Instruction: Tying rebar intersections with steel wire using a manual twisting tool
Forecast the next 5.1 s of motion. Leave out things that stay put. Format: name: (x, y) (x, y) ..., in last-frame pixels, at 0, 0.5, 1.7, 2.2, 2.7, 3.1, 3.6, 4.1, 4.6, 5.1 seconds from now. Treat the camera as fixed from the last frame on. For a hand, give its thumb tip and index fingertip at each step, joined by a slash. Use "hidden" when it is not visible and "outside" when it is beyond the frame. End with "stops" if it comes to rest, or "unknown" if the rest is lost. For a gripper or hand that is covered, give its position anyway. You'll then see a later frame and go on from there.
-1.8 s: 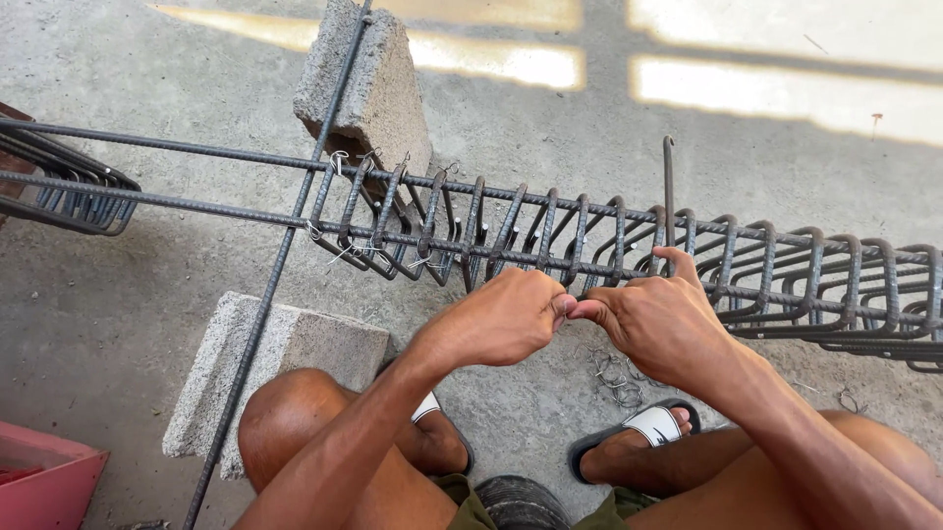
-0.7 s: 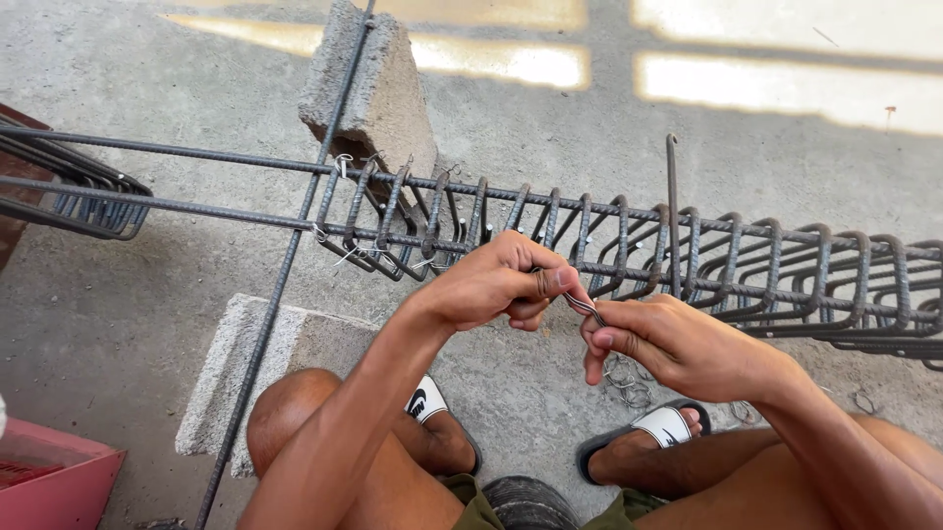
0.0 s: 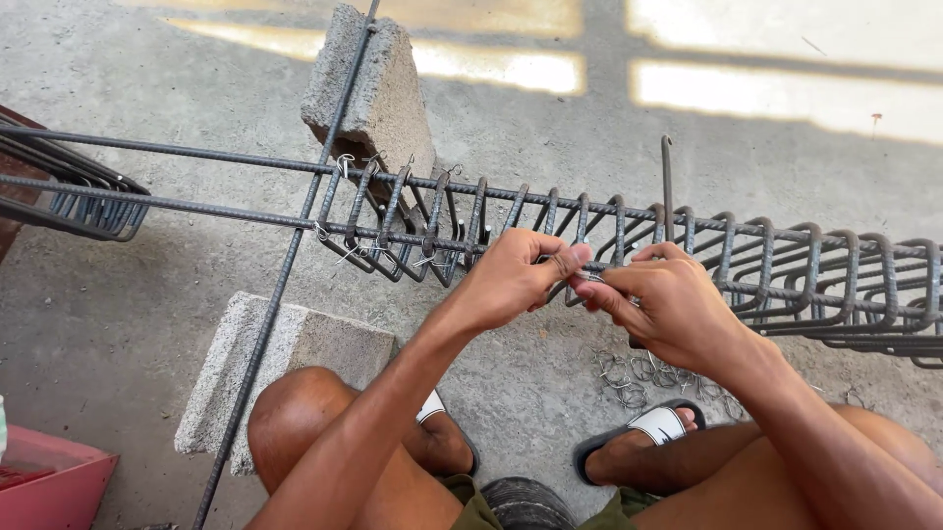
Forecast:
folded steel tie wire: (588, 274) (593, 275) (590, 266) (583, 262) (579, 269) (588, 266) (591, 272) (593, 266) (587, 243) (591, 235)
left hand: (584, 246)/(579, 290) (580, 254)/(541, 285) (576, 234)/(566, 279) (569, 234)/(574, 272) (562, 245)/(571, 283) (569, 248)/(567, 300) (575, 255)/(569, 306) (585, 255)/(571, 302) (556, 226)/(554, 280) (561, 229)/(562, 271)
right hand: (585, 291)/(607, 317) (599, 282)/(604, 278) (596, 283)/(608, 295) (599, 285)/(611, 284) (601, 282)/(605, 290) (609, 272)/(609, 265) (598, 277)/(628, 294) (597, 264)/(632, 300) (605, 261)/(614, 260) (630, 246)/(606, 264)

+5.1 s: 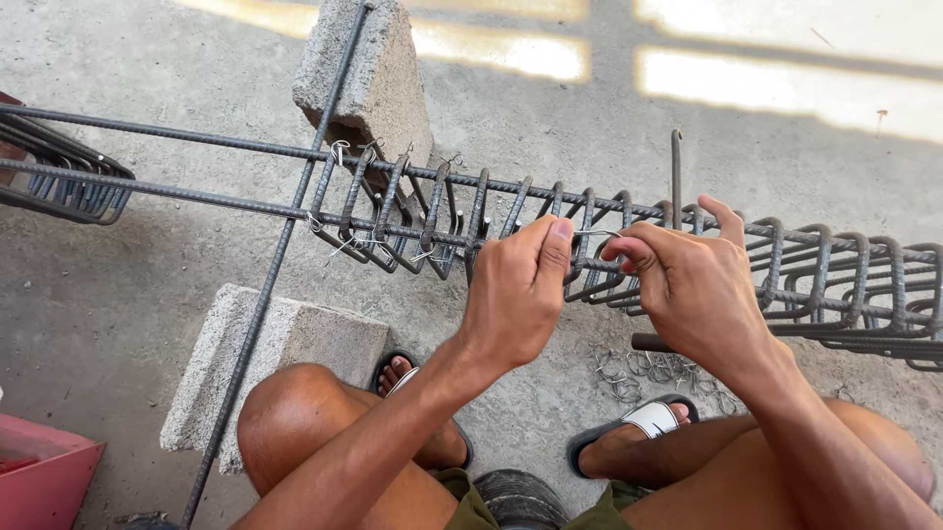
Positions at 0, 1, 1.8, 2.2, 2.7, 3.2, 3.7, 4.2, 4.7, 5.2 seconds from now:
folded steel tie wire: (595, 233) (584, 228) (586, 260) (600, 265) (587, 265) (579, 232) (602, 194) (634, 208) (654, 240) (646, 278)
left hand: (565, 228)/(565, 271) (549, 229)/(550, 234) (575, 266)/(566, 277) (589, 296)/(582, 291) (600, 263)/(569, 269) (574, 230)/(566, 234) (583, 183)/(587, 194) (629, 207)/(597, 248) (651, 233)/(610, 284) (635, 280)/(580, 306)
right hand: (635, 244)/(609, 262) (614, 258)/(595, 261) (656, 290)/(596, 256) (654, 330)/(600, 272) (590, 295)/(595, 267) (582, 222)/(595, 242) (622, 231)/(625, 208) (682, 222)/(646, 209) (663, 260)/(658, 248) (653, 286)/(647, 313)

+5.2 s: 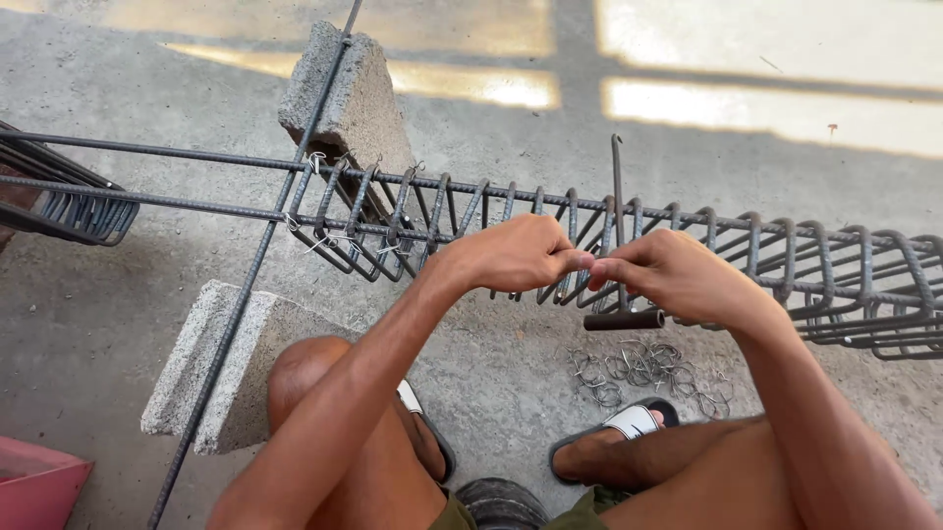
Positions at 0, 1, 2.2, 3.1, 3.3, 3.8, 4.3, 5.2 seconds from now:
folded steel tie wire: (594, 261) (564, 227) (572, 213) (566, 195) (537, 189) (474, 251) (482, 240) (494, 213)
left hand: (584, 261)/(534, 285) (547, 224)/(524, 260) (550, 198)/(560, 208) (460, 132)/(466, 134) (451, 145)/(458, 151) (402, 179)/(407, 187) (416, 262)/(404, 233) (407, 225)/(414, 233)
right hand: (602, 268)/(600, 295) (574, 222)/(600, 265) (620, 235)/(585, 222) (613, 218)/(598, 212) (573, 212)/(563, 205) (507, 263)/(510, 262) (513, 254)/(517, 251) (528, 222)/(542, 249)

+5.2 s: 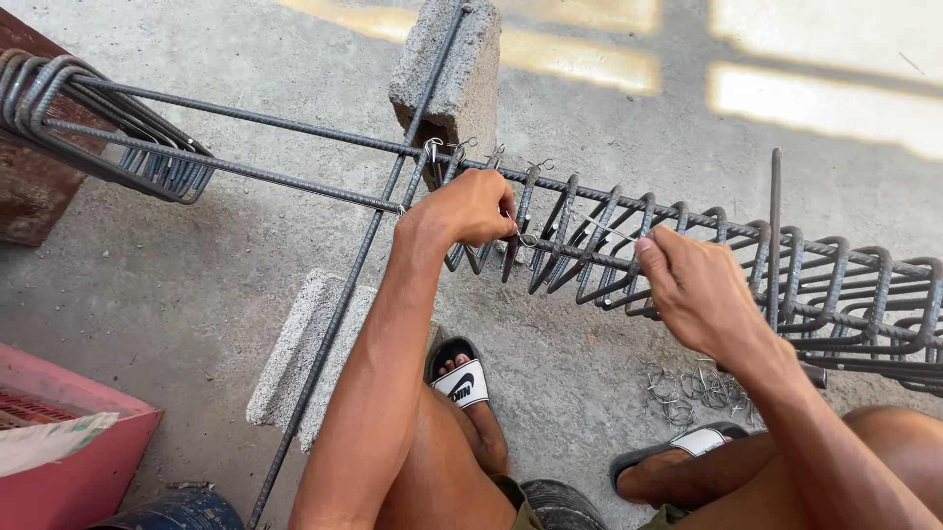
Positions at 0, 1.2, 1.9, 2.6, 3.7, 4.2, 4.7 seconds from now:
folded steel tie wire: (604, 227) (585, 205) (588, 211) (585, 211) (580, 184) (585, 187) (591, 192)
left hand: (500, 227)/(506, 236) (567, 170)/(559, 173) (563, 162)/(558, 156) (568, 166)/(570, 152) (584, 196)/(558, 175) (599, 203)/(558, 167) (588, 199)/(556, 182)
right hand: (647, 242)/(653, 271) (601, 201)/(609, 211) (598, 212)/(606, 210) (597, 201)/(612, 210) (590, 183)/(603, 196) (603, 191)/(607, 200) (627, 202)/(626, 203)

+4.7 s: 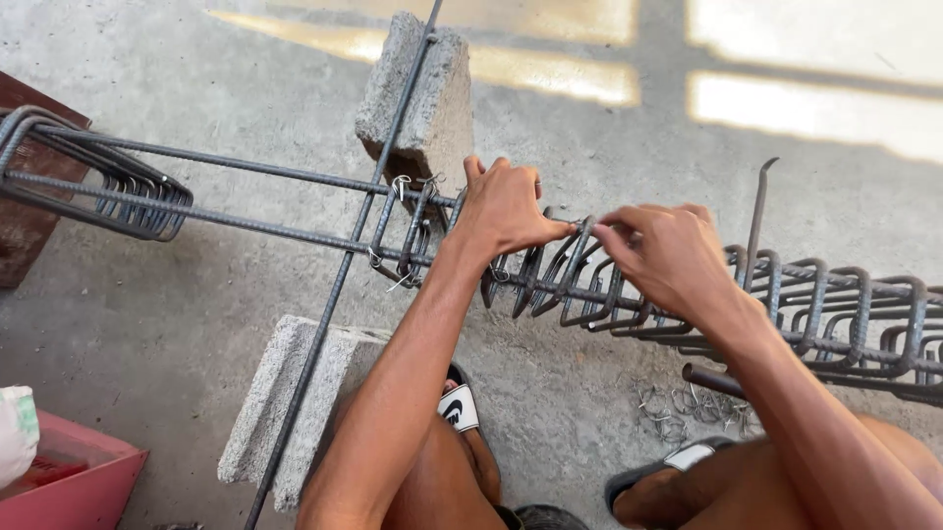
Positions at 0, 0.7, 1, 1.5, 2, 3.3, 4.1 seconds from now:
T-handled steel hook twisting tool: (750, 268) (749, 281) (749, 281) (705, 347) (681, 350) (590, 289) (656, 324)
folded steel tie wire: (567, 219) (572, 211) (584, 210) (592, 203) (587, 213) (577, 188) (585, 191)
left hand: (565, 227)/(533, 208) (576, 218)/(543, 220) (585, 215)/(553, 200) (603, 202)/(562, 194) (575, 183)/(568, 193) (578, 195)/(563, 201) (584, 192)/(557, 197)
right hand: (603, 231)/(603, 230) (712, 346)/(765, 279) (733, 348)/(763, 285) (745, 434)/(740, 361) (728, 434)/(719, 357) (596, 334)/(599, 291) (686, 390)/(681, 329)

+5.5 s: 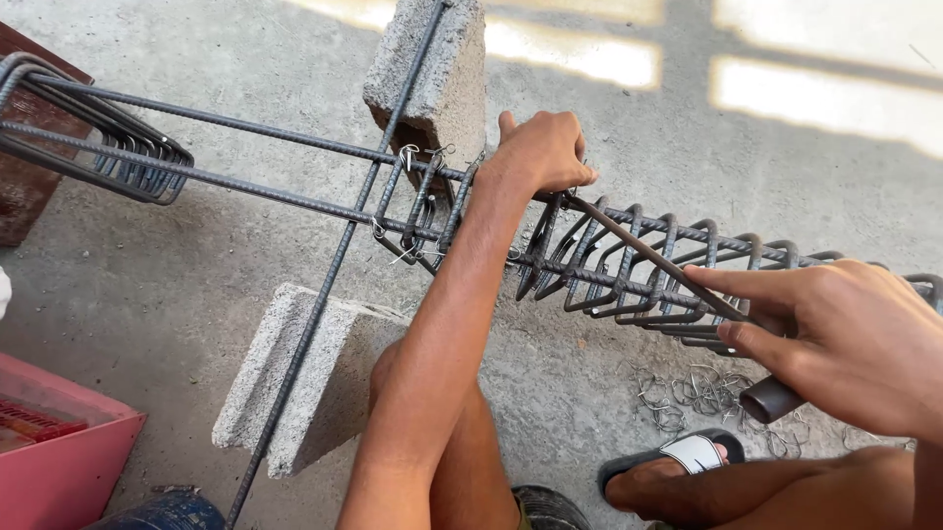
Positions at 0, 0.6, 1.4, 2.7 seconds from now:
T-handled steel hook twisting tool: (681, 277) (685, 275) (627, 304) (619, 302)
right hand: (736, 327)/(699, 284) (739, 336)/(704, 282) (655, 404)/(648, 320) (647, 391)/(635, 313)

